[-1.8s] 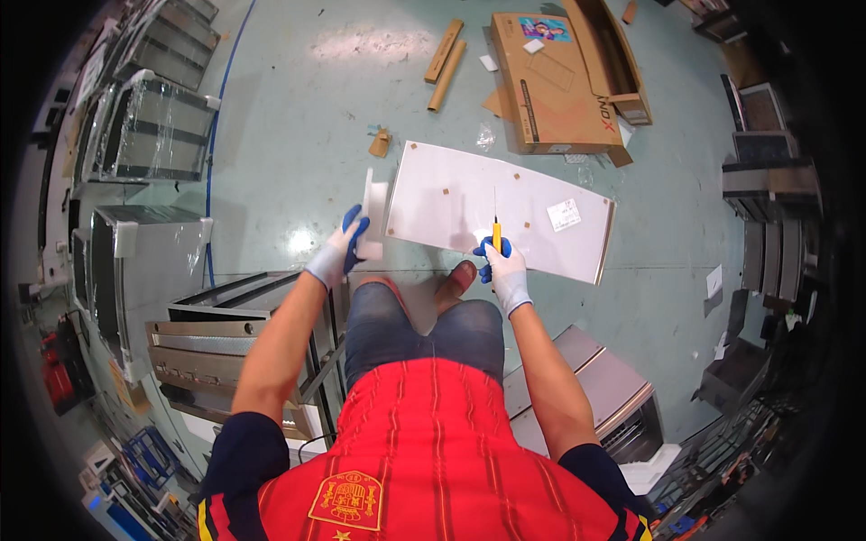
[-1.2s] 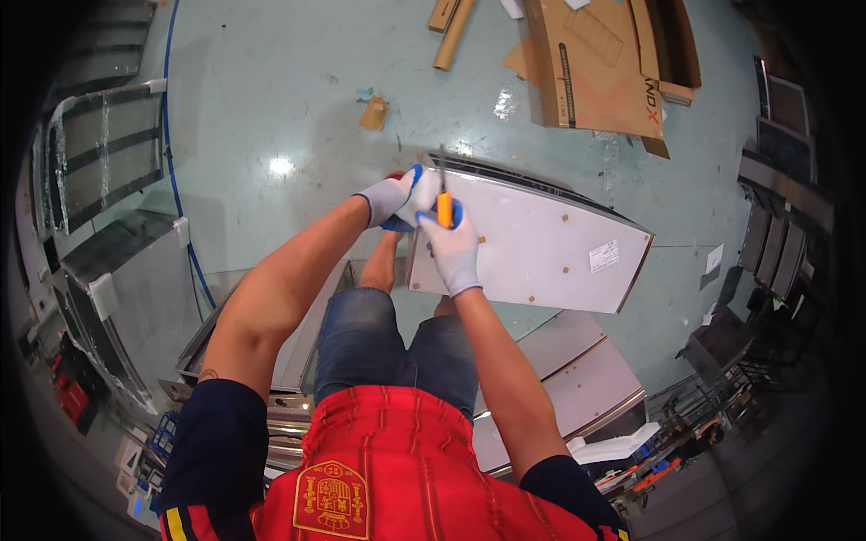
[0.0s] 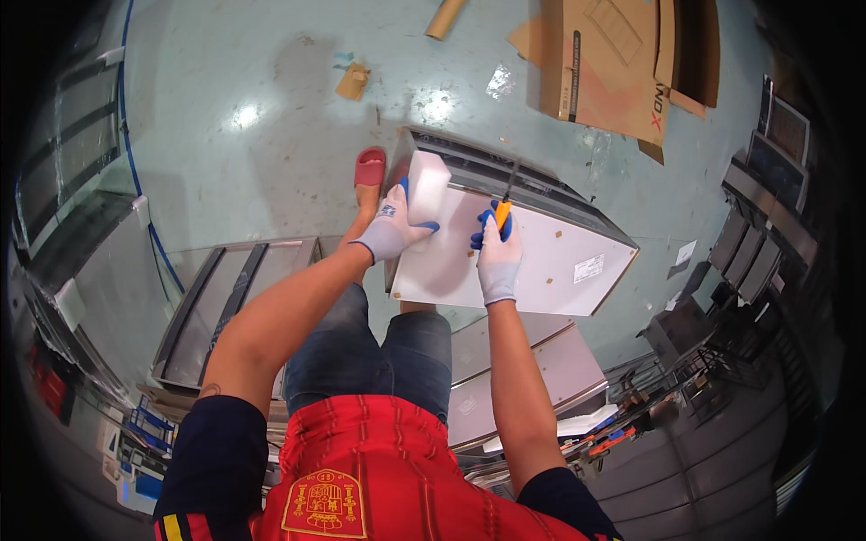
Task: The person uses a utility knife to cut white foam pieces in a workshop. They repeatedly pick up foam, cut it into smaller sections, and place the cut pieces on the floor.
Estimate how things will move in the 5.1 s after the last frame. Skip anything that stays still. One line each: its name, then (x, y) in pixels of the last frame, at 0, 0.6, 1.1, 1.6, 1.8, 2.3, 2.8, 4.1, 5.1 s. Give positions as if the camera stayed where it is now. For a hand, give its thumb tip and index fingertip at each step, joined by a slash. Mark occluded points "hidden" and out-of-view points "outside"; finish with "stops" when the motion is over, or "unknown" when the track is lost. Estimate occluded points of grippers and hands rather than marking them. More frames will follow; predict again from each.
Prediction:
yellow utility knife: (502, 211) (486, 219) (481, 231) (496, 255) (492, 284) (460, 353) (457, 373) (463, 381) (491, 371)
small white foam piece: (426, 189) (412, 183) (401, 174) (389, 161) (392, 218) (413, 322) (445, 354) (448, 355) (496, 358)
left hand: (435, 229)/(400, 179) (420, 217)/(393, 174) (416, 207)/(395, 176) (397, 194)/(378, 161) (389, 231)/(388, 185) (427, 323)/(413, 274) (441, 378)/(434, 335) (441, 364)/(440, 329) (487, 371)/(491, 335)
right hand: (488, 216)/(491, 206) (474, 226)/(480, 210) (470, 245)/(481, 225) (488, 268)/(493, 246) (486, 299)/(499, 267) (455, 380)/(469, 363) (451, 397)/(458, 388) (459, 401)/(463, 392) (488, 393)/(491, 377)

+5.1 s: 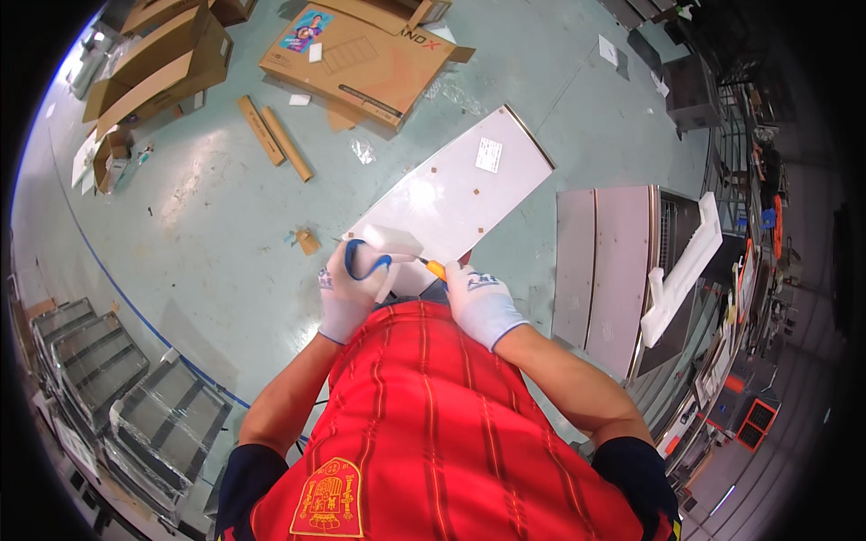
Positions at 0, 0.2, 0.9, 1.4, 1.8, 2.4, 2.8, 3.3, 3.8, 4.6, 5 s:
yellow utility knife: (434, 268) (439, 245) (391, 160) (385, 227) (387, 251) (414, 286) (406, 280) (404, 275) (411, 270) (429, 287) (451, 303)
small white foam piece: (388, 254) (328, 239) (348, 215) (367, 282) (371, 292) (364, 276) (367, 274) (364, 269) (361, 268) (374, 282) (388, 291)
left hand: (390, 263)/(369, 248) (321, 237)/(307, 227) (326, 249)/(310, 230) (344, 259)/(340, 245) (366, 288)/(355, 269) (353, 276)/(341, 273) (350, 272)/(341, 268) (346, 265)/(340, 259) (341, 265)/(339, 253) (348, 265)/(372, 264) (363, 266)/(370, 251)
right hand: (449, 280)/(449, 272) (446, 259)/(451, 250) (373, 202)/(375, 168) (379, 270)/(374, 228) (391, 281)/(386, 244) (429, 306)/(436, 291) (421, 305)/(431, 294) (418, 294)/(427, 284) (424, 288)/(429, 279) (447, 307)/(446, 284) (457, 315)/(452, 276)

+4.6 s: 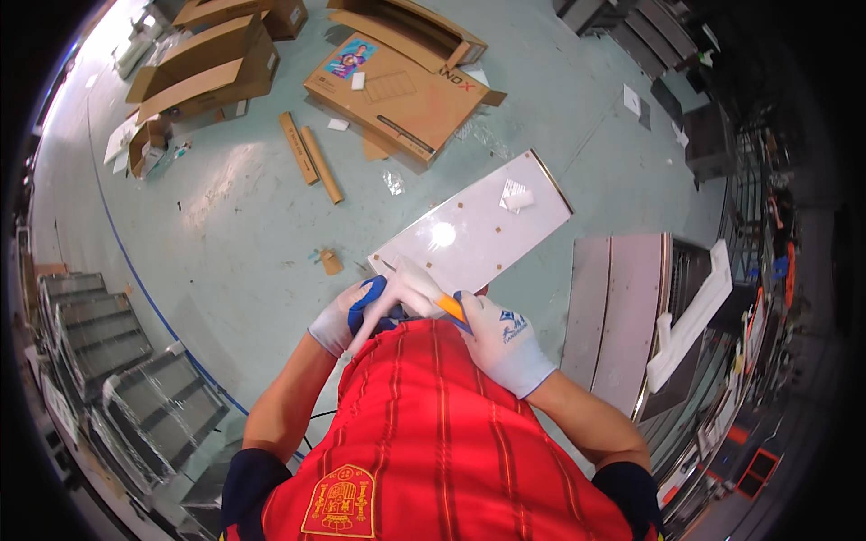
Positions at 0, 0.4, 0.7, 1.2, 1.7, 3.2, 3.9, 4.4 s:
yellow utility knife: (448, 306) (468, 322) (469, 324) (456, 316) (462, 318) (514, 376) (529, 377) (536, 416)
small white foam piece: (396, 298) (403, 306) (392, 308) (395, 306) (433, 325) (513, 398) (576, 418) (600, 420)
left hand: (375, 277)/(396, 281) (390, 279)/(397, 268) (382, 277)/(391, 269) (379, 271)/(389, 267) (402, 283)/(410, 284) (471, 363)/(474, 356) (556, 378)/(550, 376) (565, 375)/(570, 393)
right hand: (463, 326)/(464, 304) (472, 334)/(471, 298) (473, 335)/(474, 301) (465, 324)/(462, 293) (475, 341)/(479, 312) (523, 419)/(541, 402) (537, 413)/(548, 405) (537, 427)/(536, 420)

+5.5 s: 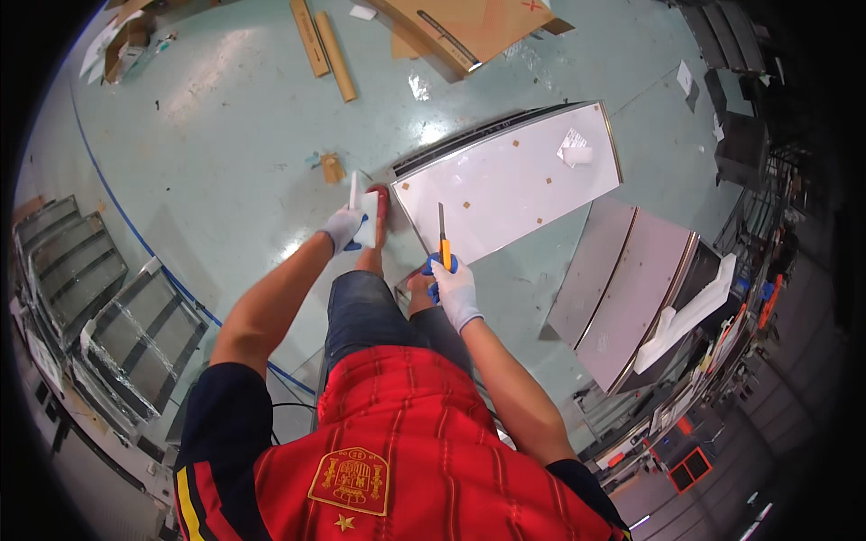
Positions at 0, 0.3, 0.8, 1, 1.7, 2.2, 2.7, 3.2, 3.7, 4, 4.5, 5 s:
yellow utility knife: (445, 249) (445, 242) (456, 254) (460, 258) (484, 213) (497, 183) (503, 190) stops
small white foam piece: (363, 214) (393, 190) (416, 176) (410, 177) (421, 175) stops
left hand: (365, 210)/(365, 215) (405, 177)/(399, 188) (408, 208)/(410, 170) (398, 203)/(395, 172) (390, 173)/(385, 162) (403, 192)/(391, 172) (381, 163)/(370, 136) (516, 302)/(513, 292) (592, 306)/(587, 299) (620, 320)/(611, 307) (612, 317)/(609, 303) (565, 293)/(552, 283)
right hand: (433, 261)/(430, 264) (436, 260)/(433, 260) (451, 274)/(447, 273) (457, 278)/(454, 276) (480, 230)/(491, 228) (490, 210)/(510, 208) (486, 355)/(495, 356) (497, 354)/(489, 351) (538, 381)/(534, 375) (582, 384)/(579, 377) (627, 363)/(626, 355) (643, 310)/(642, 297)

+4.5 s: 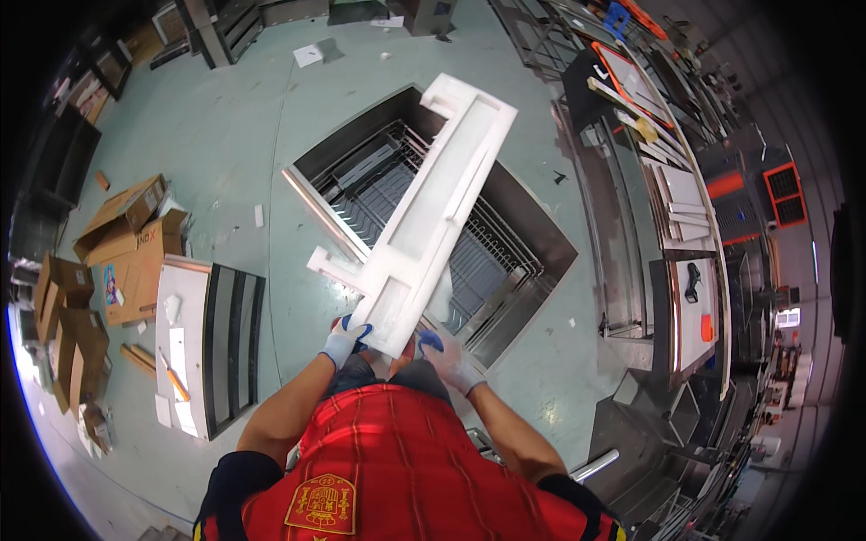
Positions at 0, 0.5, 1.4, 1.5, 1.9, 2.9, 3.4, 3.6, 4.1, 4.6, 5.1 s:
yellow utility knife: (175, 380) (175, 380) (188, 370) (201, 343) (294, 270) (483, 390) (528, 360) (553, 367) (487, 261) (478, 256) (446, 282)
long molded white foam piece: (433, 216) (433, 207) (433, 207) (433, 207) (433, 207) (456, 228) (443, 216) (455, 210) (438, 190) (420, 204) (405, 218)
left hand: (369, 324)/(362, 315) (292, 372)/(289, 372) (218, 380)/(217, 384) (236, 360)/(238, 361) (290, 309)/(296, 306) (422, 255)/(426, 252) (436, 236)/(443, 226) (474, 217)/(506, 207) (472, 219)/(501, 205) (458, 235)/(484, 227) (439, 249)/(466, 235)
right hand: (424, 345)/(424, 333) (278, 325)/(276, 314) (269, 347)/(279, 341) (251, 337)/(260, 334) (303, 294)/(310, 297) (456, 380)/(455, 374) (496, 344)/(506, 351) (518, 350)/(529, 357) (462, 275)/(478, 285) (450, 278)/(458, 279) (422, 295)/(428, 296)

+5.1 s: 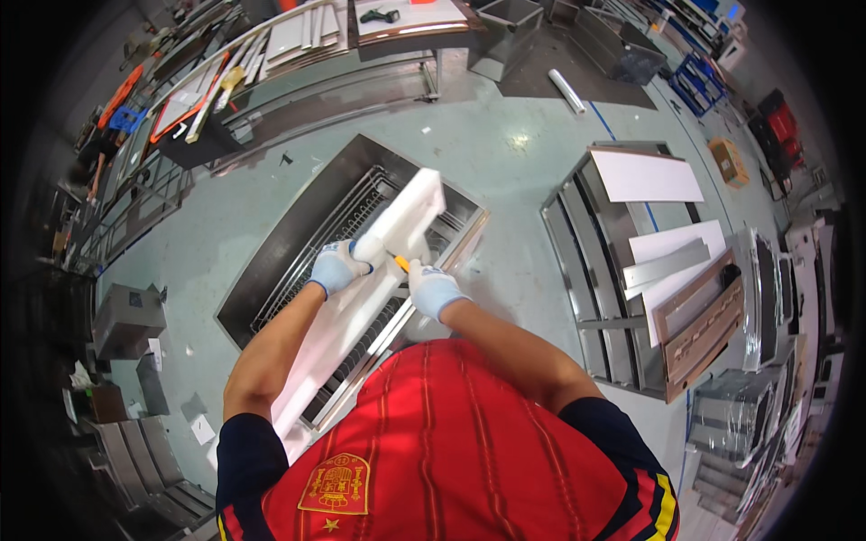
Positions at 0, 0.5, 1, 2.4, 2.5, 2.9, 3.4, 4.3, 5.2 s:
yellow utility knife: (401, 261) (404, 282) (403, 268) (422, 270) (424, 269) (455, 285) (400, 214) (314, 236) (306, 255)
long molded white foam piece: (345, 308) (363, 327) (347, 311) (367, 309) (365, 308) (326, 338) (227, 267) (318, 233) (308, 235)
left hand: (371, 272)/(354, 248) (389, 293)/(363, 263) (363, 265)/(346, 242) (372, 268)/(358, 252) (368, 267)/(356, 252) (305, 257)/(302, 247) (134, 184)/(134, 168) (285, 247)/(254, 237) (273, 255)/(254, 247)
right hand: (416, 282)/(417, 276) (420, 295)/(419, 290) (424, 283)/(424, 277) (447, 294)/(447, 276) (450, 288)/(448, 277) (461, 293)/(466, 286) (404, 237)/(402, 232) (334, 256)/(333, 232) (328, 273)/(334, 261)

